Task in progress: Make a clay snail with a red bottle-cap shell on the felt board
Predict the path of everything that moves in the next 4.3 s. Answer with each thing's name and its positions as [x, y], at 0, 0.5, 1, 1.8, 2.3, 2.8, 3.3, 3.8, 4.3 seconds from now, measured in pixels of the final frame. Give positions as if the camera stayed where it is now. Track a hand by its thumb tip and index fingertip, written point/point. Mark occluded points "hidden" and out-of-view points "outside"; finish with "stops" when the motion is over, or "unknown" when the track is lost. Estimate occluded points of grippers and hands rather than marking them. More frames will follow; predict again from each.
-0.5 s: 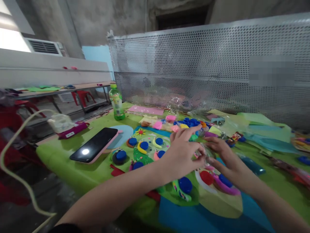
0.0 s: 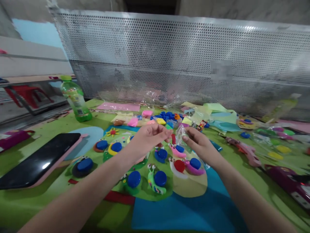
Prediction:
bag of light green clay: [181, 135] [183, 142] [182, 144] [178, 153] [175, 157] [187, 139] [183, 127] [182, 129] [180, 129]
left hand: [171, 130]/[168, 137] [174, 137]/[171, 137] [173, 137]/[170, 137] [173, 138]/[173, 138] [175, 141]/[175, 141] [153, 114]/[152, 127] [164, 127]/[159, 129] [167, 128]/[161, 138] [167, 130]/[161, 137]
right hand: [182, 135]/[180, 137] [185, 131]/[182, 137] [183, 132]/[181, 137] [179, 137]/[178, 143] [176, 143]/[177, 147] [192, 127]/[190, 133] [182, 136]/[176, 127] [190, 135]/[195, 135] [185, 130]/[187, 128]

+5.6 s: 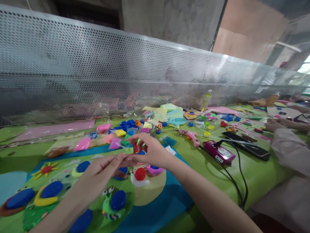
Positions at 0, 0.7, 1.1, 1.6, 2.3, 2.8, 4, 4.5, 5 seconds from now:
left hand: [127, 155]/[133, 159] [128, 157]/[135, 158] [126, 157]/[136, 160] [129, 160]/[138, 162] [133, 166]/[137, 167] [135, 172]/[135, 171] [128, 161]/[129, 164] [129, 163]/[126, 169] [129, 163]/[127, 171]
right hand: [128, 159]/[127, 142] [129, 162]/[126, 145] [130, 165]/[124, 147] [130, 166]/[123, 149] [131, 165]/[125, 150] [129, 169]/[123, 153] [128, 173]/[119, 158] [125, 176]/[119, 162] [125, 174]/[122, 164]

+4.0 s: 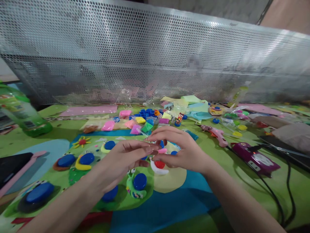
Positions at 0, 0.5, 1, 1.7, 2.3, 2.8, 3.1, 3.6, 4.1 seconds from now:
small piece of light green clay: hidden hidden hidden hidden hidden [148, 139] [152, 146] stops
left hand: [156, 147]/[155, 150] [156, 149]/[152, 155] [157, 149]/[153, 157] [147, 135]/[157, 151] [150, 139]/[151, 149] [142, 136]/[148, 143] [151, 141]/[157, 150] [153, 149]/[157, 150] [153, 147]/[155, 153]
right hand: [154, 159]/[148, 143] [152, 161]/[147, 146] [152, 159]/[150, 149] [154, 154]/[150, 149] [154, 153]/[149, 150] [154, 148]/[151, 144] [151, 149]/[148, 143] [150, 154]/[151, 145] [153, 150]/[150, 147]

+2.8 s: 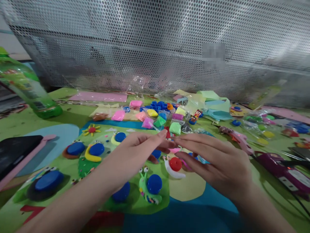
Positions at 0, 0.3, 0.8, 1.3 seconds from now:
small piece of light green clay: [173, 138] [176, 148] stops
left hand: [166, 134]/[171, 143] [176, 141]/[181, 153] [176, 150]/[181, 153] [177, 149]/[181, 158]
right hand: [180, 152]/[177, 146] [176, 151]/[172, 144] [173, 157]/[173, 146] [177, 153]/[173, 148]

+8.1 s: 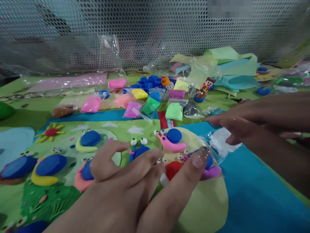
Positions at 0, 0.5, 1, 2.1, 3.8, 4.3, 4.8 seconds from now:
left hand: [156, 202]/[188, 175] [154, 192]/[191, 157] [123, 167]/[166, 131] [144, 220]/[177, 183] unknown

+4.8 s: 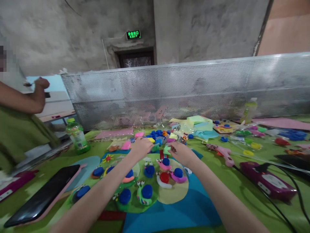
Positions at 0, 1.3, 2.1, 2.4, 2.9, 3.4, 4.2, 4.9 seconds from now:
bag of dark green clay: [155, 148] [147, 176] [151, 165] [152, 163] [153, 163] [156, 172] [170, 158] [163, 145]
left hand: [156, 148]/[156, 143] [150, 180]/[141, 190] [144, 171]/[138, 184] [145, 172]/[150, 170] [144, 170]/[148, 173] [146, 172]/[150, 174] [134, 158]/[131, 161] [122, 155]/[126, 156]
right hand: [168, 150]/[167, 147] [145, 198]/[159, 188] [157, 167]/[167, 175] [157, 170]/[163, 177] [154, 176]/[160, 181] [152, 185]/[146, 162] [161, 152]/[164, 156] [153, 136]/[155, 138]

